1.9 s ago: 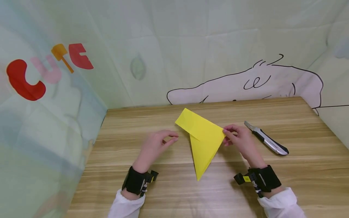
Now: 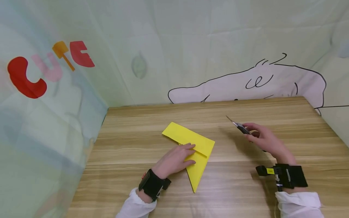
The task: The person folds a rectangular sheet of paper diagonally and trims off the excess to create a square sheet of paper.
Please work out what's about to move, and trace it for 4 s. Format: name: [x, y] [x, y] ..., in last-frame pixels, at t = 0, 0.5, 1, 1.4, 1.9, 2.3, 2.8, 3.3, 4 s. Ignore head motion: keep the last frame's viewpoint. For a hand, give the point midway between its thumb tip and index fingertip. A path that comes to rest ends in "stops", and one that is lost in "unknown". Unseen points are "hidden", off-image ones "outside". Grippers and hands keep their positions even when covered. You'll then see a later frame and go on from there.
silver and black utility knife: [249, 133] [241, 146] [232, 145] [229, 145] [227, 147] [229, 146] [231, 144] stops
left hand: [199, 156] [197, 151] [197, 150] [197, 149] [198, 154] [196, 155] stops
right hand: [246, 131] [239, 147] [229, 146] [226, 145] [223, 147] [225, 146] [228, 144] [227, 144] [225, 144]

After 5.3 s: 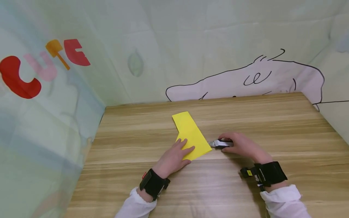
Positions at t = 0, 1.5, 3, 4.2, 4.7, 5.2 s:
yellow paper sheet: [189, 142] [197, 146] [205, 151] [203, 155] [196, 151] [196, 151]
silver and black utility knife: [228, 144] [229, 139] [233, 135] [260, 133] [262, 135] [262, 135]
yellow paper strip: hidden hidden hidden [213, 148] [211, 141] [210, 141]
left hand: [196, 154] [201, 161] [205, 167] [202, 164] [198, 154] [196, 154]
right hand: [223, 145] [225, 138] [230, 134] [255, 130] [234, 128] [210, 148]

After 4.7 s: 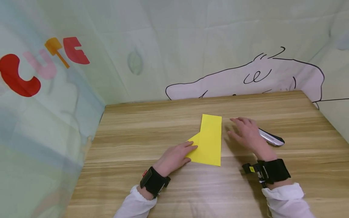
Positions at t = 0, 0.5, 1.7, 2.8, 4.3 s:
yellow paper sheet: [196, 149] [195, 150] [190, 140] [189, 139] [196, 134]
yellow paper strip: [210, 139] [210, 139] [221, 139] stops
left hand: [197, 153] [196, 152] [180, 147] [174, 140] [175, 125]
right hand: [233, 127] [209, 147] [220, 146] [209, 140] [214, 121]

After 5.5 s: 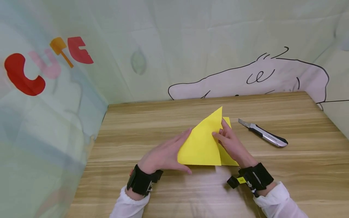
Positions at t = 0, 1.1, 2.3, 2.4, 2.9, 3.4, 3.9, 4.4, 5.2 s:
yellow paper sheet: [203, 143] [189, 138] [184, 139] stops
left hand: [195, 149] [177, 132] [181, 143] [183, 143] [186, 145] [187, 146] [188, 145] [187, 146] [185, 149]
right hand: [218, 122] [215, 126] [200, 151] [200, 151] [201, 151] [201, 151] [197, 149] [190, 145] [200, 133]

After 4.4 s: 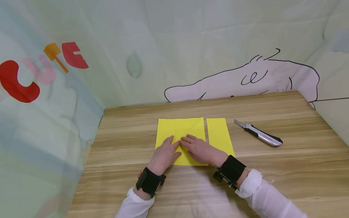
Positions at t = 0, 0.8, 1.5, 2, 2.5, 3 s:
left hand: [185, 148] [182, 151] [183, 154] stops
right hand: [187, 147] [197, 134] [197, 133] [197, 136] [196, 135] [190, 142]

